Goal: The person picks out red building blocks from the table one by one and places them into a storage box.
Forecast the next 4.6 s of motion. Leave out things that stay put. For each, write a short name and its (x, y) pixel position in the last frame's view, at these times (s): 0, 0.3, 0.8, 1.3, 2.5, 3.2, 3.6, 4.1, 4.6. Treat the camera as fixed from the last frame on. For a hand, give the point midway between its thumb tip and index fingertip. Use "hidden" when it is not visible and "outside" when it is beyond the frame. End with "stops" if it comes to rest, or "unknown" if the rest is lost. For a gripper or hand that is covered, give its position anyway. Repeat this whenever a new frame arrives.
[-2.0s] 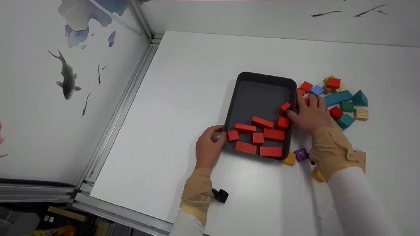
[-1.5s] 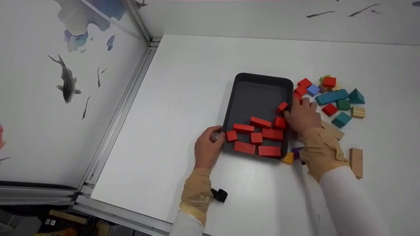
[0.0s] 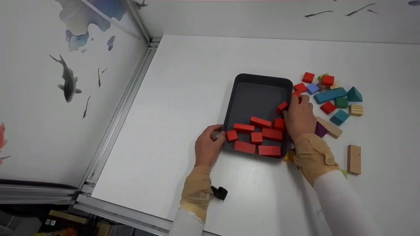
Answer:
tall red block: (297, 96) (299, 97) (304, 94) (280, 98) (283, 104) stops
right hand: (290, 105) (291, 100) (294, 96) (285, 101) (286, 102) (292, 100) (298, 101) (294, 100) (295, 109)

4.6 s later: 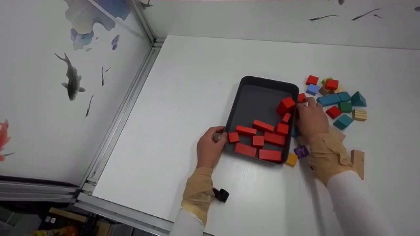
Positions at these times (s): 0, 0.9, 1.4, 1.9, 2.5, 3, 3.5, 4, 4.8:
small red block: hidden (300, 115) (301, 116) (292, 114) (282, 115) (278, 122) (277, 122) stops
right hand: (298, 112) (300, 118) (299, 115) (292, 113) (283, 120) (279, 122) (278, 121) (281, 115) (297, 111)

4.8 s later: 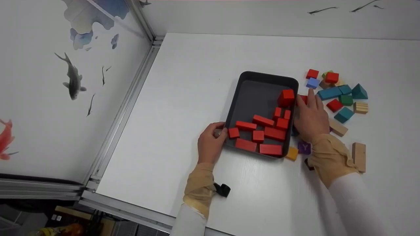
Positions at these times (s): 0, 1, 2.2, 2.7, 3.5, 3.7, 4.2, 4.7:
red square block: (304, 99) (299, 115) (285, 108) (277, 110) hidden hidden hidden (284, 114)
right hand: (298, 105) (299, 116) (286, 108) (278, 113) (267, 118) (267, 117) (273, 111) (300, 100)

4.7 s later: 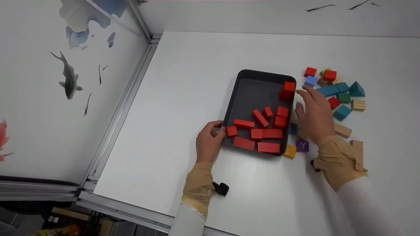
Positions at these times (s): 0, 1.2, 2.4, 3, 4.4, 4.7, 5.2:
red square block: (334, 102) (327, 106) (311, 108) (294, 103) (244, 104) (246, 111) (246, 111)
right hand: (298, 98) (326, 106) (311, 107) (294, 103) (246, 106) (248, 113) (248, 113)

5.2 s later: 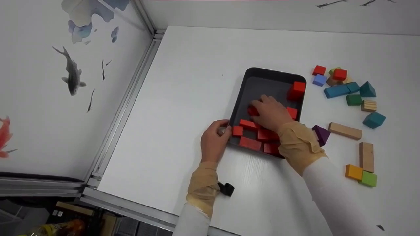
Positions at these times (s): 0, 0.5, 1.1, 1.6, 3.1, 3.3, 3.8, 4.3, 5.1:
red square block: (340, 74) (340, 74) (340, 74) (341, 74) (339, 82) (338, 84) (337, 87) (333, 93) (326, 103)
right hand: (254, 112) (274, 99) (329, 84) (336, 83) (331, 94) (331, 96) (330, 97) (327, 106) (320, 105)

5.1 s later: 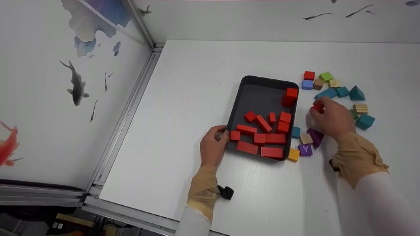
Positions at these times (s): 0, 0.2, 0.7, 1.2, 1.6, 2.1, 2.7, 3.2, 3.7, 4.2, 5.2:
red square block: (318, 108) (311, 102) (283, 106) (280, 109) (277, 111) stops
red square block: (309, 75) (309, 75) (309, 75) (309, 75) (309, 75) (309, 75) (309, 75) (309, 75) (307, 72) (308, 85) (313, 107)
right hand: (313, 109) (308, 102) (281, 107) (278, 110) (277, 113) (277, 111) (304, 98) (310, 84) (306, 79) (310, 87) (312, 110)

